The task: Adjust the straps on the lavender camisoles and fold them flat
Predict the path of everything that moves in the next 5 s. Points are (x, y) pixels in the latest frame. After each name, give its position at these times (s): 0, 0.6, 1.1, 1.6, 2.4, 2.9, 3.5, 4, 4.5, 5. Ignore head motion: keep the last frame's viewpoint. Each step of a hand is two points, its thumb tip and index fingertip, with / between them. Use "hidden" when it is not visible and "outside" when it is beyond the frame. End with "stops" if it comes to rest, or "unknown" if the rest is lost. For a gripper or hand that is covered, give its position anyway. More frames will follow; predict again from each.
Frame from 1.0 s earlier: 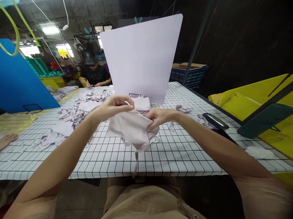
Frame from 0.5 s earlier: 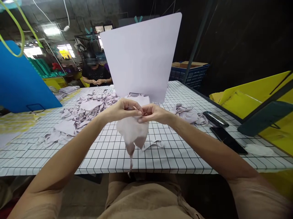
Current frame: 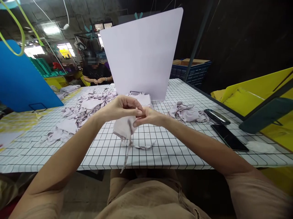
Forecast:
lavender camisole: (125, 128) (136, 119) (131, 108) (130, 117) (134, 136) (131, 135) (144, 143) (141, 144) (143, 145) (142, 138)
left hand: (141, 114)/(140, 114) (126, 110)/(125, 110) (108, 94)/(105, 97) (108, 121)/(110, 121) (138, 129)/(138, 130) (129, 128)/(128, 129) (130, 150)/(131, 142) (121, 137)/(121, 136) (130, 123)/(132, 123) (124, 125)/(121, 130)
right hand: (136, 125)/(134, 119) (158, 114)/(159, 113) (159, 90)/(162, 93) (153, 117)/(154, 117) (155, 130)/(155, 130) (153, 135)/(152, 137) (167, 155)/(163, 152) (153, 134)/(152, 135) (136, 122)/(136, 124) (137, 122)/(137, 124)

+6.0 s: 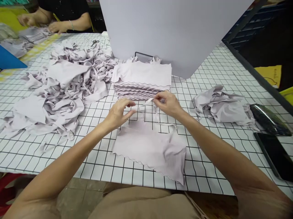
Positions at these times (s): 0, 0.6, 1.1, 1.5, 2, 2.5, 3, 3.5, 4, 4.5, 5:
lavender camisole: (149, 148) (149, 148) (151, 153) (150, 154) (151, 158) (149, 151) (147, 151) (147, 152) (147, 148) (147, 146) (146, 155)
left hand: (135, 112)/(135, 109) (139, 115)/(138, 116) (150, 121)/(146, 125) (139, 111)/(144, 115) (146, 128)/(144, 125) (135, 135)/(134, 130) (137, 135)/(135, 136) (137, 135)/(135, 137) (133, 132)/(130, 132) (124, 131)/(119, 128) (121, 146)/(116, 139)
right hand: (154, 100)/(154, 102) (143, 108)/(141, 111) (153, 101)/(149, 99) (151, 115)/(145, 117) (143, 124)/(140, 122) (140, 127)/(140, 129) (136, 131)/(137, 134) (137, 131)/(138, 135) (136, 117)/(141, 118) (153, 112)/(152, 112) (180, 136)/(183, 138)

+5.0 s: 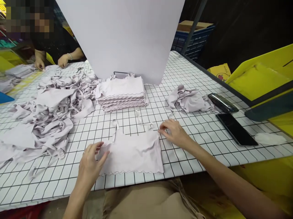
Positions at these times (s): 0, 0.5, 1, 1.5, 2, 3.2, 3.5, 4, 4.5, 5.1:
lavender camisole: (133, 153) (136, 156) (137, 155) (137, 155) (137, 156) (136, 159) (135, 161) stops
left hand: (109, 150)/(105, 146) (147, 130)/(147, 130) (150, 129)/(151, 130) (151, 131)/(150, 132) (146, 122)/(150, 118) (134, 146)/(131, 141) (135, 146)/(133, 145) (136, 144)/(135, 147) stops
right hand: (158, 130)/(161, 132) (151, 120)/(152, 123) (149, 128)/(156, 131) (154, 104)/(156, 107) (152, 113)/(145, 113) (139, 137)/(139, 140) (139, 139)/(140, 142) (136, 141)/(137, 144) stops

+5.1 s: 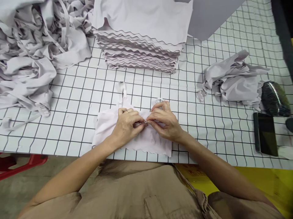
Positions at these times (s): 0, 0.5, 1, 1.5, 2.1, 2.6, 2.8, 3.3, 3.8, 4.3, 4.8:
lavender camisole: (138, 137) (139, 137) (142, 128) (144, 120) (140, 122) (136, 124) stops
left hand: (145, 122)/(143, 125) (148, 123)/(144, 127) (149, 118)/(146, 119) (127, 135)/(128, 115) (131, 137)/(134, 119) (126, 134)/(124, 114) (126, 135)/(123, 116) (120, 131)/(128, 118) (155, 120)/(149, 101) unknown
right hand: (149, 120)/(148, 123) (153, 120)/(159, 128) (162, 82)/(173, 90) (165, 134)/(169, 112) (153, 145)/(157, 121) (143, 146)/(151, 117) (144, 141)/(149, 115) (248, 89)/(247, 83) unknown

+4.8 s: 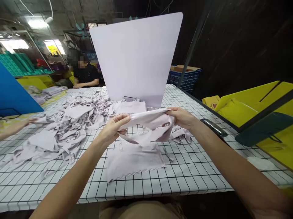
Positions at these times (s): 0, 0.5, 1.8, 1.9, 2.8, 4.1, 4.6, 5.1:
lavender camisole: (146, 126) (152, 131) (140, 145) (143, 140) (141, 126) (135, 119) (132, 123) (135, 153)
left hand: (131, 117)/(129, 120) (134, 130)/(132, 136) (150, 123)/(150, 126) (142, 117)/(142, 116) (144, 103)/(140, 109) (104, 111)/(99, 109) (110, 121)/(107, 120) (111, 164)/(116, 165)
right hand: (162, 113)/(161, 114) (161, 114)/(161, 115) (151, 138)/(147, 136) (150, 135)/(151, 136) (166, 119)/(165, 117) (163, 107)/(168, 105) (153, 117)/(151, 115) (160, 155)/(159, 159)

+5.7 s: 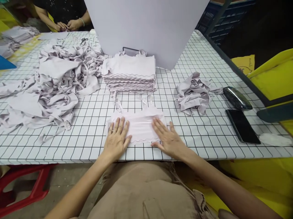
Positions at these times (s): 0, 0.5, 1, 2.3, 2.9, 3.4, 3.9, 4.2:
lavender camisole: (139, 127) (142, 125) (139, 127) (123, 137) (128, 137) (130, 126) stops
left hand: (129, 134)/(130, 121) (132, 133)/(130, 119) (134, 133)/(124, 117) (110, 121)/(120, 118) (116, 116)/(120, 116) (113, 111)/(116, 111) (111, 109)/(117, 110) (123, 119)/(125, 113)
right hand: (151, 143)/(151, 122) (155, 132)/(158, 115) (112, 93)/(116, 97) (93, 103)/(93, 107) (106, 130)/(115, 129) (121, 147)/(127, 147) (125, 120)/(126, 122) (123, 112)/(125, 113)

